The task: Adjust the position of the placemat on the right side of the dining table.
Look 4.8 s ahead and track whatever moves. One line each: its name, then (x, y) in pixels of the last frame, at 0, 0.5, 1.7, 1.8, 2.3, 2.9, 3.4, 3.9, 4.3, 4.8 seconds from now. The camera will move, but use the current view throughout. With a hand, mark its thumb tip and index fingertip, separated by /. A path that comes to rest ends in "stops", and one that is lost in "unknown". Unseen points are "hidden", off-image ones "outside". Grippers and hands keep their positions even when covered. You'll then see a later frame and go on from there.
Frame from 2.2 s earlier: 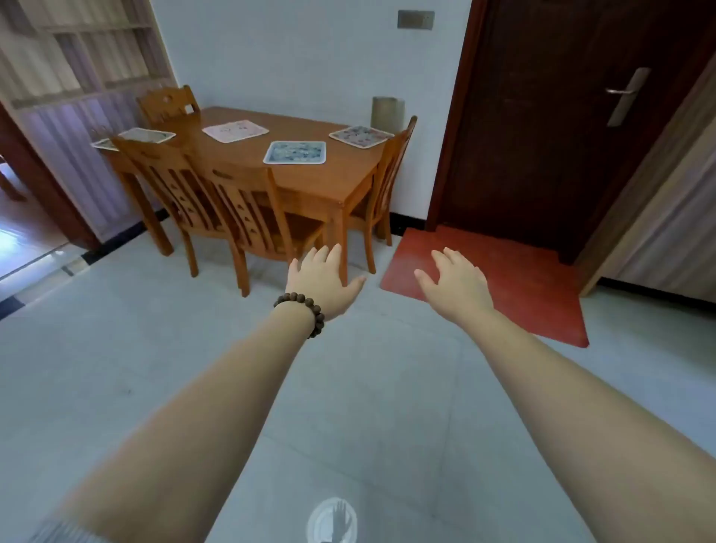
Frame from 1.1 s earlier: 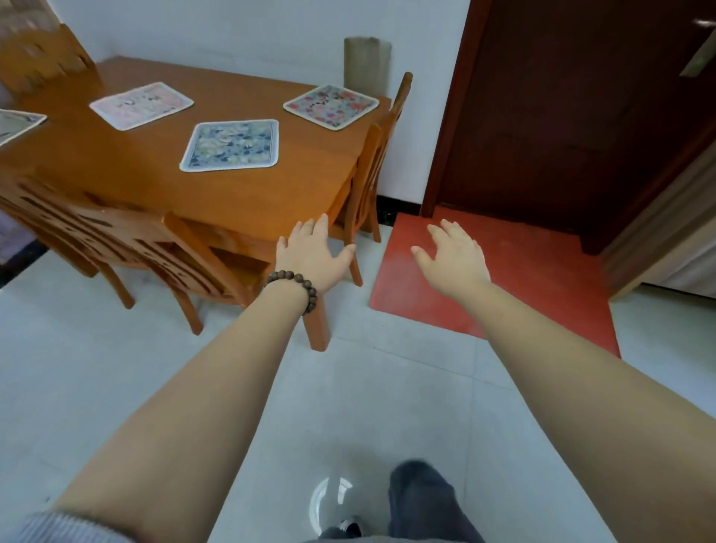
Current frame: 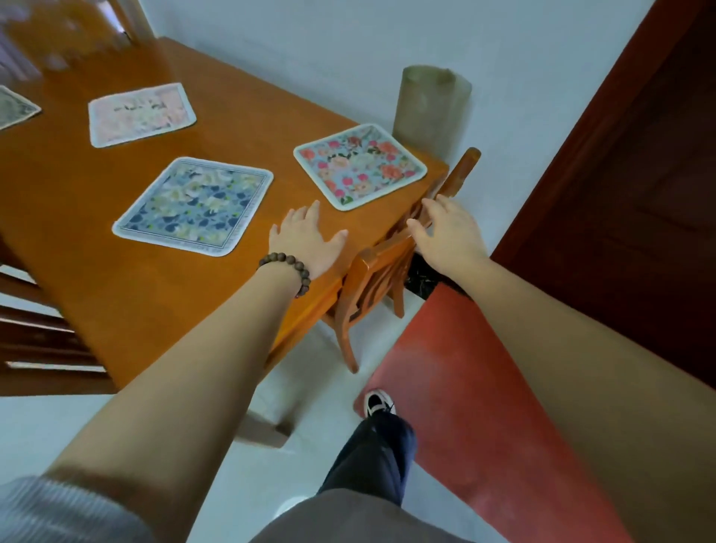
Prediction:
light blue placemat with pink roses: (359, 165) (359, 165) (363, 159) (363, 160) (338, 174) (327, 186) (331, 182) (327, 187) (333, 190) (339, 194)
left hand: (344, 226)/(314, 196) (344, 150)/(316, 136) (354, 176)/(322, 171) (357, 178)/(325, 173) (339, 190)/(303, 196) (317, 205)/(288, 205) (323, 201)/(281, 197) (358, 202)/(309, 214) (346, 203)/(289, 210) (343, 211)/(281, 205)
right hand: (411, 216)/(426, 197) (401, 125)/(402, 116) (383, 163)/(387, 148) (381, 163)/(384, 148) (358, 173)/(358, 159) (352, 192)/(351, 174) (349, 174)/(348, 152) (337, 170)/(326, 151) (355, 178)/(353, 158) (371, 189)/(369, 166)

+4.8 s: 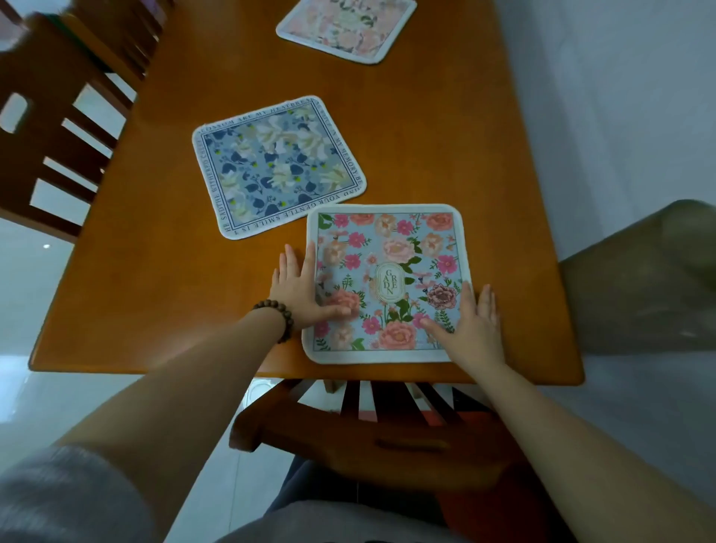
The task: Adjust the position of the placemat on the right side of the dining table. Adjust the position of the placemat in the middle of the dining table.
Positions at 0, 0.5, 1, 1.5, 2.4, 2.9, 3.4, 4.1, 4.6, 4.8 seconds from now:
light blue placemat with pink roses: (388, 282) (388, 282) (394, 296) (392, 299) (392, 290) (392, 296) (391, 297) (380, 291) stops
left hand: (353, 314)/(310, 241) (334, 375)/(326, 289) (332, 323)/(293, 267) (342, 354)/(313, 277) (334, 347)/(315, 271) (340, 339)/(313, 274) (328, 303)/(294, 259) (146, 349)/(90, 329) (0, 358)/outside outside
right hand: (421, 317)/(467, 281) (419, 333)/(451, 278) (452, 294)/(474, 265) (438, 315)/(462, 280) (439, 306)/(465, 270) (435, 311)/(463, 277) (434, 296)/(459, 266) (234, 306)/(251, 268) (46, 329)/(84, 293) (32, 319)/(77, 285)

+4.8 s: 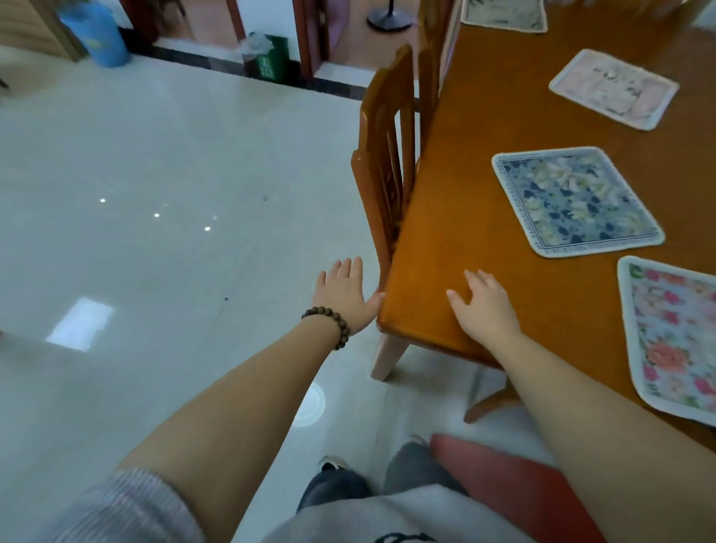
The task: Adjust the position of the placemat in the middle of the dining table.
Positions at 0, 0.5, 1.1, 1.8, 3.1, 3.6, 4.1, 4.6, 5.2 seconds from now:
blue placemat with white lilies and lettered border: (575, 199) (575, 199) (575, 199) (575, 199) (561, 199) (554, 199) (518, 184) (492, 167) (514, 181)
left hand: (382, 289)/(355, 254) (403, 234)/(395, 197) (456, 167)/(476, 137) (477, 125)/(507, 109) (564, 171)/(607, 161) (568, 163)/(603, 162) (493, 151)/(529, 142) (459, 130)/(484, 130) (484, 142)/(520, 135)
right hand: (449, 287)/(467, 267) (453, 240)/(478, 228) (486, 206)/(520, 210) (478, 194)/(504, 210) (541, 195)/(563, 236) (539, 200)/(561, 234) (489, 183)/(511, 207) (458, 158)/(486, 192) (460, 197)/(497, 213)

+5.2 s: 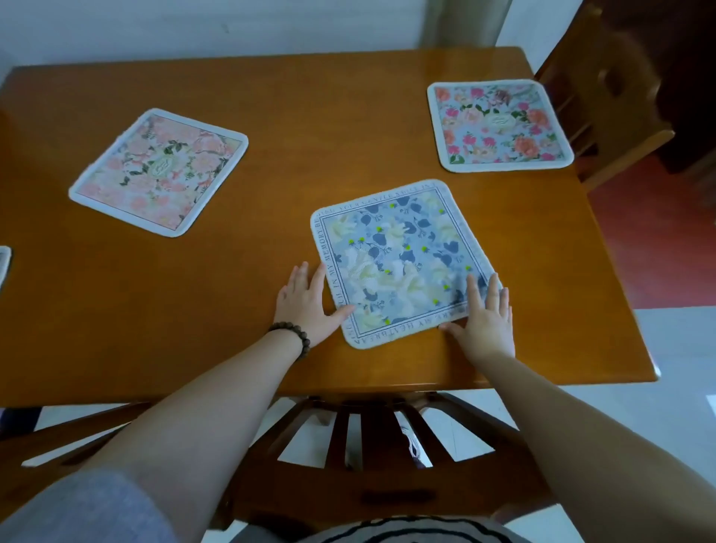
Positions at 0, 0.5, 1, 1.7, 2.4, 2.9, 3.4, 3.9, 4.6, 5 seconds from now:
blue placemat with white lilies and lettered border: (403, 261) (406, 247) (403, 260) (402, 292) (388, 294) (389, 299) (387, 300) (387, 301) (404, 282) (404, 282)
left hand: (353, 304)/(322, 261) (373, 236)/(340, 191) (363, 269)/(334, 227) (353, 346)/(303, 295) (339, 395)/(298, 325) (338, 395)/(296, 322) (335, 393)/(297, 328) (336, 371)/(289, 325) (230, 345)/(165, 322) (68, 380)/outside
right hand: (441, 321)/(474, 272) (455, 287)/(480, 260) (444, 287)/(478, 264) (449, 335)/(502, 301) (432, 350)/(473, 305) (429, 390)/(481, 321) (431, 388)/(477, 323) (431, 359)/(483, 312) (322, 312)/(335, 273) (173, 333)/(183, 281)

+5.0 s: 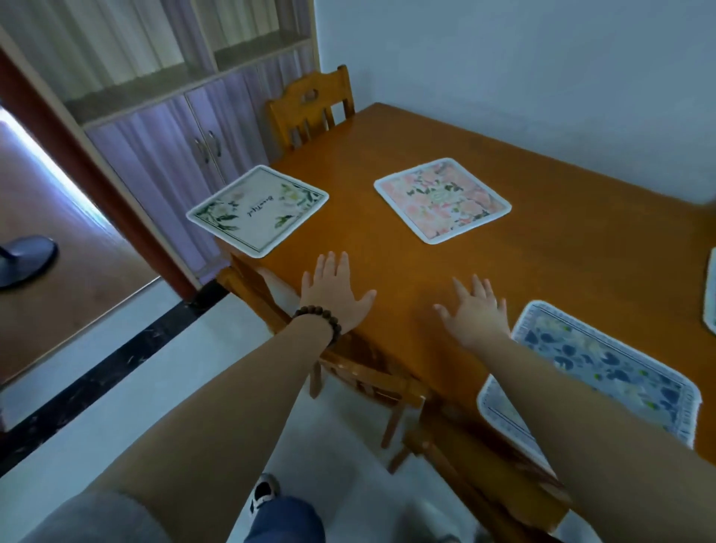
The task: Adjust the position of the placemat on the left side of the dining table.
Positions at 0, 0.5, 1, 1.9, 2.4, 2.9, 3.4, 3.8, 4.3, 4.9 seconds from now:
pale pink floral placemat: (442, 198) (442, 198) (442, 198) (435, 199) (437, 207) (413, 234) (378, 263) (377, 261) (385, 260) (389, 261)
left hand: (372, 286)/(342, 247) (306, 251)/(297, 213) (344, 242)/(342, 208) (405, 193)/(395, 170) (412, 194)/(399, 173) (386, 221)/(375, 196) (346, 248)/(337, 216) (348, 267)/(326, 236) (355, 264)/(347, 232) (362, 261)/(367, 221)
right hand: (436, 300)/(456, 273) (360, 277)/(389, 261) (395, 274)/(422, 266) (450, 213)/(480, 209) (472, 198)/(501, 197) (450, 230)/(483, 228) (408, 273)/(451, 278) (402, 255)/(446, 250) (405, 270)/(438, 263) (381, 286)/(416, 283)

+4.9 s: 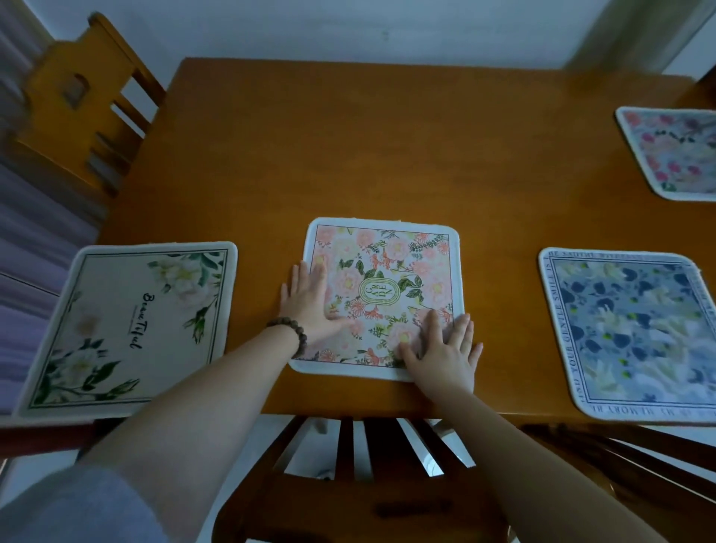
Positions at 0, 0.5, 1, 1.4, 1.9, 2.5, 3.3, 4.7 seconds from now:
pale pink floral placemat: (380, 294) (384, 295) (389, 302) (388, 310) (382, 314) (390, 318) (387, 328) (375, 334)
left hand: (358, 320)/(324, 260) (375, 374)/(306, 316) (346, 365)/(285, 314) (294, 326)/(290, 294) (347, 349)/(286, 287) (346, 411)/(311, 319) (337, 417)/(292, 338) (101, 413)/(30, 389)
right hand: (403, 339)/(435, 307) (400, 262)/(417, 225) (418, 274)/(436, 244) (433, 338)/(464, 305) (421, 346)/(467, 298) (427, 359)/(480, 308) (432, 423)/(481, 344) (189, 383)/(197, 323)

